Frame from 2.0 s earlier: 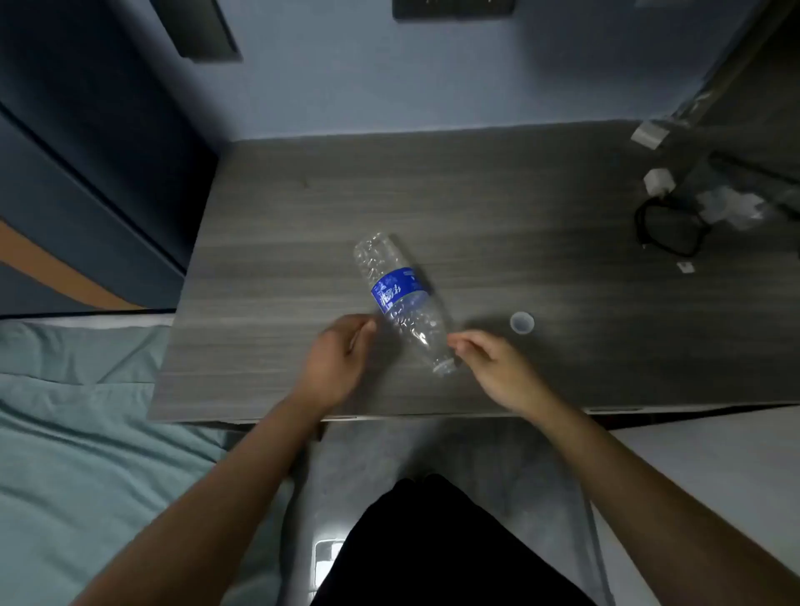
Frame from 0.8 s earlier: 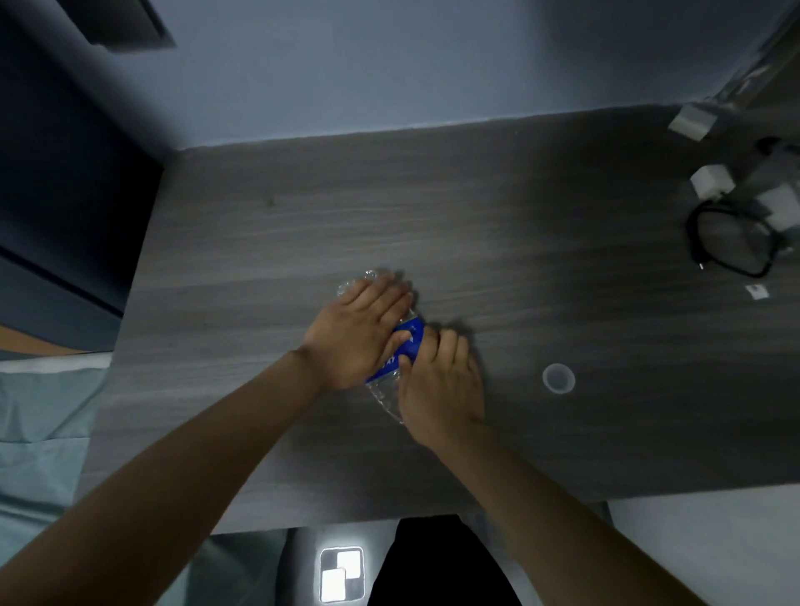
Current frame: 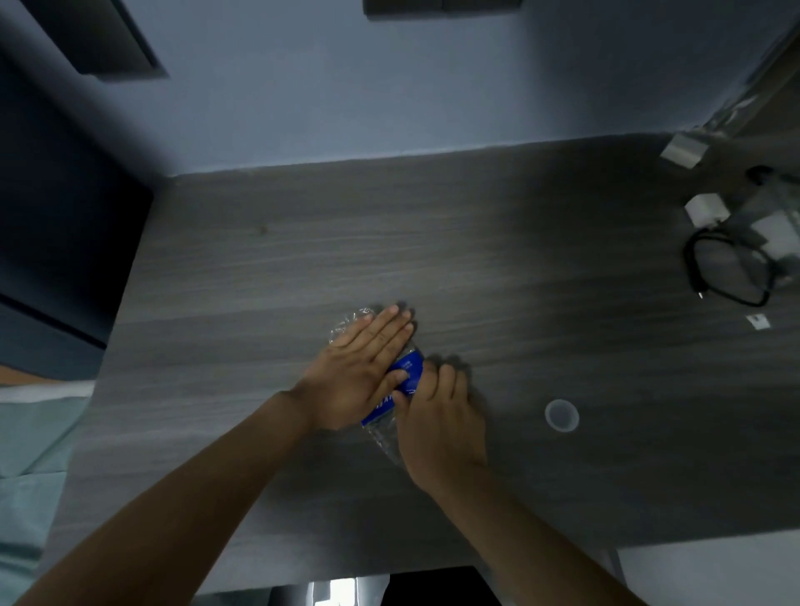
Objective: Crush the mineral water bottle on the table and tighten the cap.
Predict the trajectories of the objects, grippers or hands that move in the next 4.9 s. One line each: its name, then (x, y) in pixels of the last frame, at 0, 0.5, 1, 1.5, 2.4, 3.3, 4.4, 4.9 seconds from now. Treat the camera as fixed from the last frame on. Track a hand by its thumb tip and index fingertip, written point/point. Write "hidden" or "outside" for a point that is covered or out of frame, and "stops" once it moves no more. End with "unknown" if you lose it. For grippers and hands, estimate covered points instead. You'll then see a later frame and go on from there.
clear plastic water bottle with blue label: (395, 391) (394, 389) (391, 401) (391, 406) (393, 418) (388, 426) (385, 420) (378, 431)
small white bottle cap: (562, 415) (562, 415) (562, 415) (562, 415) (523, 425) (521, 441) (521, 427) (512, 441)
left hand: (407, 370)/(411, 317) (400, 353)/(412, 322) (400, 362)/(405, 343) (389, 358)/(376, 352) (367, 375)/(355, 378) (359, 378)/(344, 375) (357, 374)/(343, 377) (349, 386)/(334, 376)
right hand: (392, 387)/(421, 355) (394, 386)/(423, 361) (390, 392)/(422, 355) (418, 382)/(439, 350) (508, 454)/(509, 400) (518, 435)/(503, 408) (532, 410)/(516, 398) (504, 425)/(506, 446)

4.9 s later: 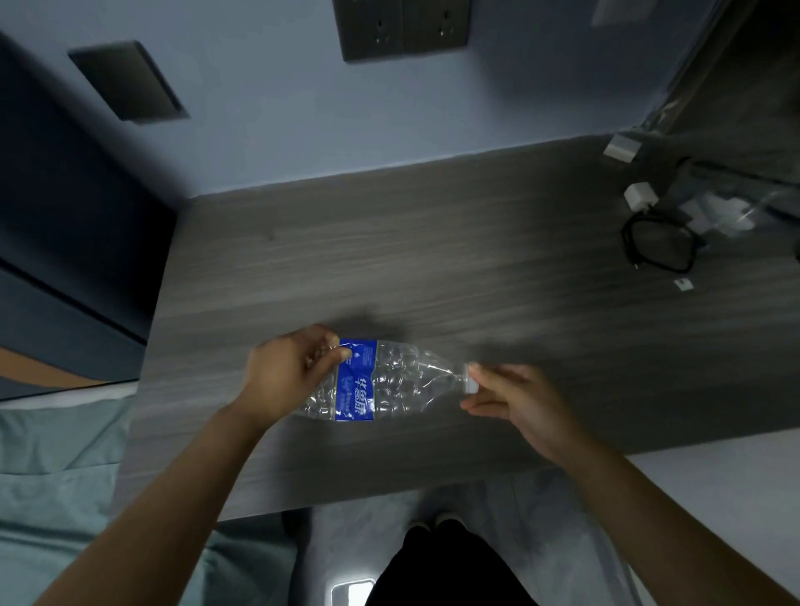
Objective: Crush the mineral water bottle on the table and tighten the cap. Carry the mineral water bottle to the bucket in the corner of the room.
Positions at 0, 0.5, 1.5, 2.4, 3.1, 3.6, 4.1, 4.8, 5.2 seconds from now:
clear plastic water bottle with blue label: (370, 380) (373, 379) (389, 412) (422, 598) outside outside outside hidden hidden
small white bottle cap: (471, 377) (474, 372) (494, 389) outside outside outside outside hidden hidden
left hand: (346, 346)/(334, 342) (349, 346)/(336, 344) (362, 395)/(357, 402) (417, 578)/(407, 559) outside outside outside unknown
right hand: (467, 368)/(467, 381) (469, 369)/(461, 361) (502, 370)/(486, 374) outside outside outside outside unknown

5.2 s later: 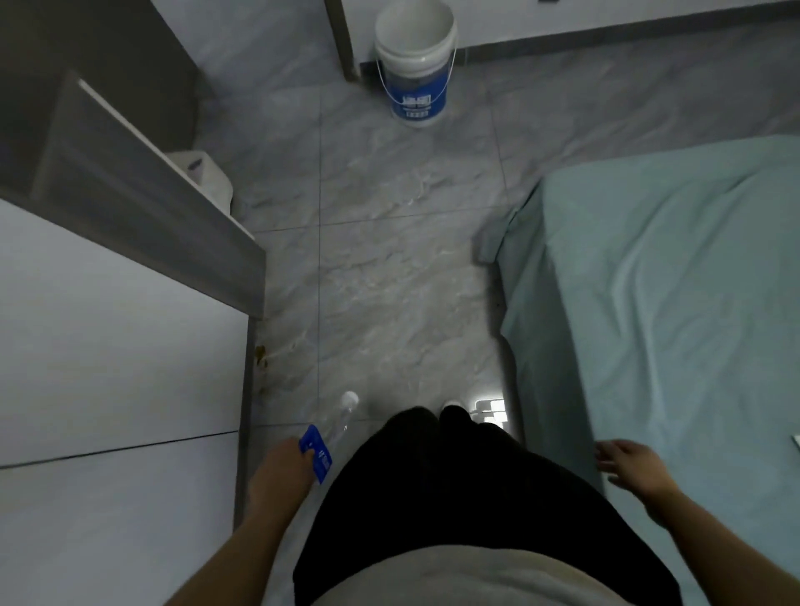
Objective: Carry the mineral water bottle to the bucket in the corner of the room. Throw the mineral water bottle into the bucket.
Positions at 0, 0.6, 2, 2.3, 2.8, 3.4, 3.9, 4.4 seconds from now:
clear plastic water bottle with blue label: (320, 449) (313, 270) outside outside outside (404, 31) (416, 73) (418, 100)
small white bottle cap: (350, 400) (340, 237) outside outside outside (420, 19) hidden hidden
left hand: (307, 449)/(306, 468) (302, 263)/(300, 278) outside outside outside (399, 26)/(394, 35) (409, 69)/(408, 74) (411, 94)/(409, 100)
right hand: (603, 445)/(593, 455) (556, 266)/(551, 278) (518, 20)/(512, 29) outside outside (451, 4)/(456, 11) (450, 7)/(444, 11) (453, 9)/(448, 13)

